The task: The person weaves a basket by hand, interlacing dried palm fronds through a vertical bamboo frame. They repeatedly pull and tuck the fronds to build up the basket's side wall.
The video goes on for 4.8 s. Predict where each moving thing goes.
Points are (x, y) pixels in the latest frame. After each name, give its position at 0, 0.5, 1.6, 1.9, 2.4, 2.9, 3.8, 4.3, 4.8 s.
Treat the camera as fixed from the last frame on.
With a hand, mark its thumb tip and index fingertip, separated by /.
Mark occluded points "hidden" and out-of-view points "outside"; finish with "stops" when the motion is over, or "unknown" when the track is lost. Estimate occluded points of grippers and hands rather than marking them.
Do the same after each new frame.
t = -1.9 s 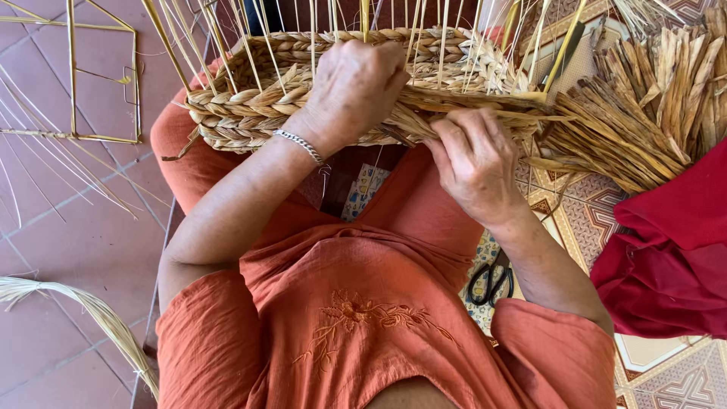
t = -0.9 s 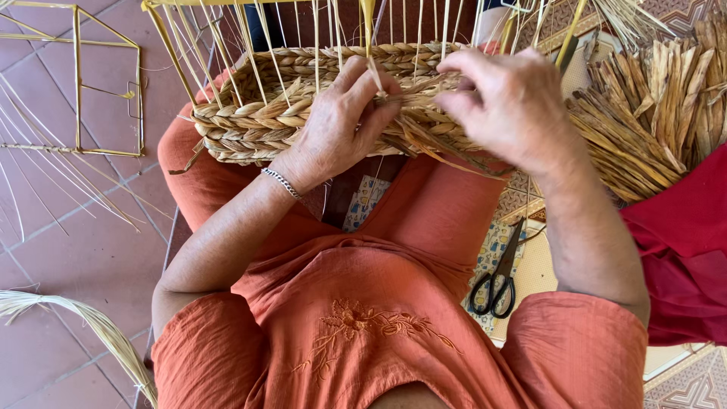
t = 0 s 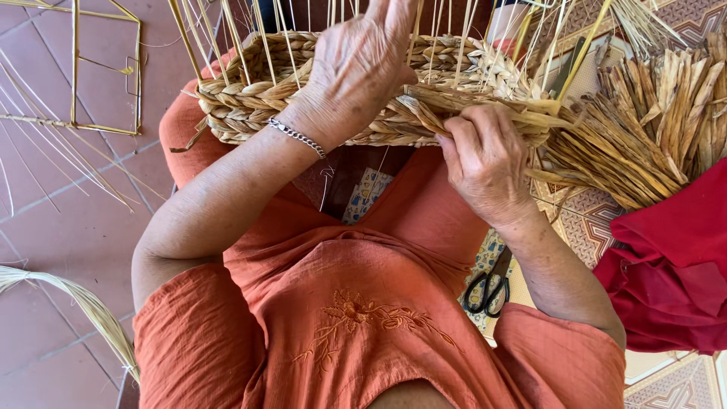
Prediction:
woven basket with yellow frame: (366, 77) (370, 80) (378, 80) (384, 81) (381, 82) (377, 83) (403, 85) (415, 78) (405, 79)
dried tan palm frond: hidden hidden hidden hidden hidden hidden hidden (574, 165) (621, 131)
left hand: (417, 75)/outside (413, 83)/(438, 71) (421, 78)/(409, 84) (427, 81)/(420, 18) (429, 112)/(463, 82) (469, 110)/(469, 86) (439, 73)/(438, 71) (435, 80)/(435, 74) (441, 98)/(443, 97)
right hand: (435, 138)/(452, 126) (483, 99)/(485, 86) (452, 97)/(473, 102) (462, 137)/(488, 116) (491, 107)/(496, 103) (487, 102)/(498, 98) (539, 166)/(539, 166) (545, 155)/(549, 160) (631, 143)/(638, 138)

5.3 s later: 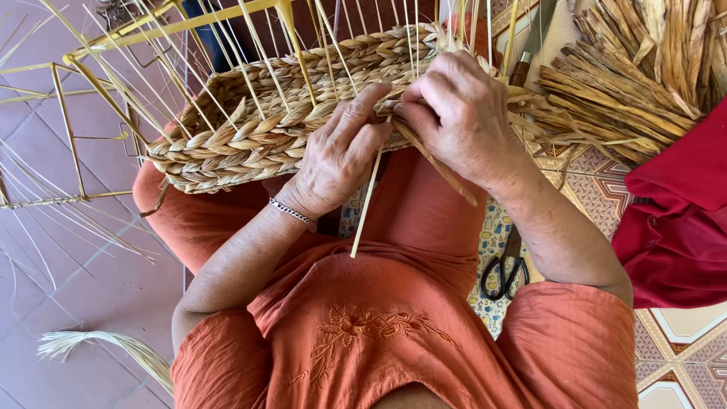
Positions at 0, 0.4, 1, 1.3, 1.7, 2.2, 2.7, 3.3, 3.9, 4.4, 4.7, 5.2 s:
woven basket with yellow frame: (315, 100) (312, 98) (307, 98) (307, 98) (306, 96) (307, 93) (304, 92) (308, 91) (309, 91) (303, 93) stops
dried tan palm frond: (494, 100) (476, 95) (486, 103) hidden hidden hidden hidden hidden hidden hidden hidden hidden
left hand: (377, 130)/(373, 130) (383, 85)/(356, 21) (391, 93)/(410, 65) (419, 136)/(406, 114) (406, 94)/(406, 81) (396, 67)/(399, 49) (414, 74)/(408, 79) (444, 122)/(423, 110) (424, 125)/(420, 34) (426, 126)/(448, 51) (439, 108)/(435, 89) (419, 73)/(413, 47)
right hand: (396, 104)/(411, 99) (414, 134)/(446, 109) (448, 116)/(445, 100) (435, 74)/(434, 70) (439, 81)/(454, 76) (478, 95)/(497, 98) (456, 126)/(472, 121) (471, 58)/(475, 58) (453, 50)/(437, 51) (487, 56)/(474, 51) (475, 99)/(478, 81) (490, 113)/(501, 110)

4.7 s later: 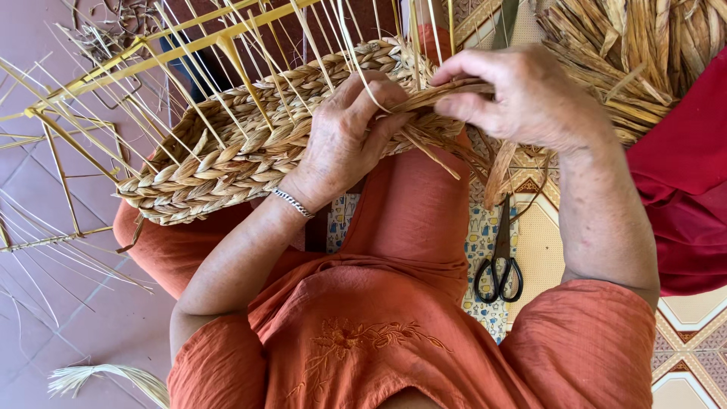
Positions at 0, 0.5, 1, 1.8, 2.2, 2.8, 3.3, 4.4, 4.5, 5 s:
woven basket with yellow frame: (273, 116) (274, 116) (262, 115) (272, 114) (265, 111) (267, 111) (276, 104) stops
left hand: (407, 116)/(400, 99) (388, 84)/(378, 60) (373, 75)/(379, 68) (411, 126)/(419, 66) (429, 105)/(410, 100) (403, 99)/(399, 99) (391, 72)/(390, 66) (428, 66)/(421, 73) (419, 66)/(411, 41) (423, 86)/(413, 81)
right hand: (443, 104)/(444, 87) (462, 115)/(474, 110) (429, 163)/(457, 122) (425, 112)/(437, 95) (442, 85)/(469, 98) (429, 82)/(452, 75) (627, 128)/(637, 122) (527, 33)/(525, 17) (491, 29)/(490, 12) (443, 39)/(417, 9)

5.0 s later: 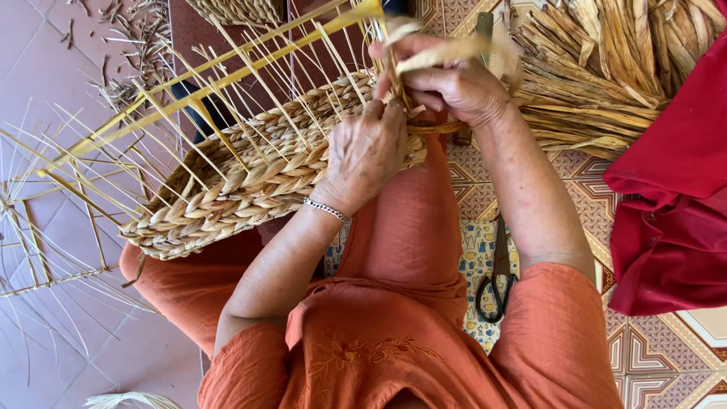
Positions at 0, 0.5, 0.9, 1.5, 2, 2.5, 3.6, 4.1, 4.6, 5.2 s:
woven basket with yellow frame: (259, 145) (255, 152) (259, 149) (260, 146) (250, 152) (254, 158) (245, 110) (208, 134) (198, 132) (192, 132)
left hand: (395, 120)/(387, 115) (361, 143)/(368, 132) (365, 156)/(370, 136) (240, 31)/(265, 42) (398, 112)/(391, 114) (397, 111)/(390, 114) unknown
right hand: (404, 79)/(379, 56) (417, 73)/(414, 79) (434, 70)/(420, 78) (471, 57)/(455, 71) (606, 64)/(583, 62) (445, 143)/(446, 127) (355, 73)/(350, 79) (236, 147)/(252, 139) (244, 158)/(253, 153) (91, 126)/(107, 115)

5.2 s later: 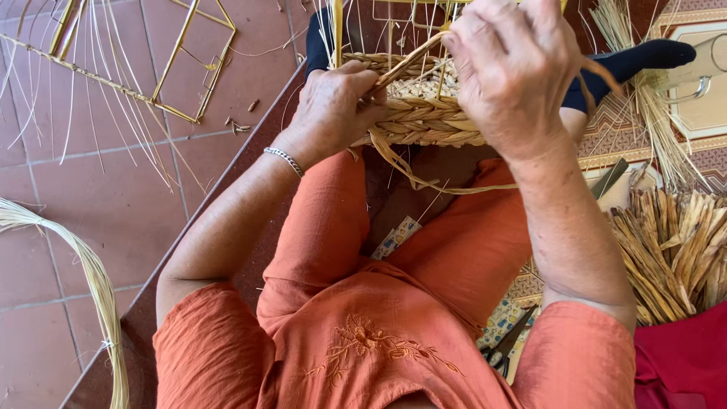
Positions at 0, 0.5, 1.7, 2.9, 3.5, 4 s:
woven basket with yellow frame: (437, 80) (439, 85) (464, 105) (424, 87) stops
long golden dried palm frond: hidden hidden (660, 290) (492, 122) (484, 122) (488, 130)
left hand: (386, 111)/(370, 97) (389, 95)/(374, 91) (386, 88)/(383, 90) (344, 110)/(347, 108) (359, 88)/(355, 94) (388, 143)/(384, 106)
right hand: (447, 26)/(465, 30) (467, 88)/(477, 85) (624, 258)/(630, 256) (362, 100)/(375, 103) (399, 152)/(402, 135) (425, 77)/(431, 76)

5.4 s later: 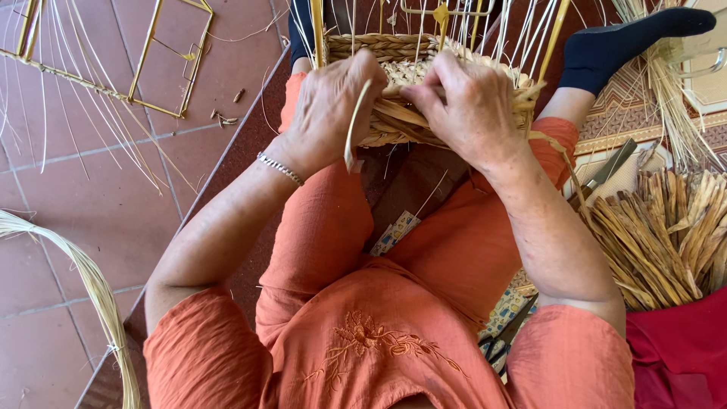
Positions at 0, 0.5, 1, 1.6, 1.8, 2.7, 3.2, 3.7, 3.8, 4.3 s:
left hand: (372, 78)/(372, 77) (397, 74)/outside (362, 50)/(320, 47) (405, 122)/(409, 81) (425, 116)/(402, 97) (411, 57)/(401, 38) (411, 65)/(435, 48) (429, 69)/(420, 70) (418, 54)/(411, 47) (414, 72)/(411, 72)
right hand: (408, 89)/(433, 90) (424, 139)/(454, 112) (473, 130)/(468, 111) (456, 55)/(455, 51) (474, 37)/(471, 36) (436, 89)/(454, 96) (457, 127)/(475, 114) (595, 117)/(614, 113) (626, 92)/(645, 93) (451, 38)/(445, 23)

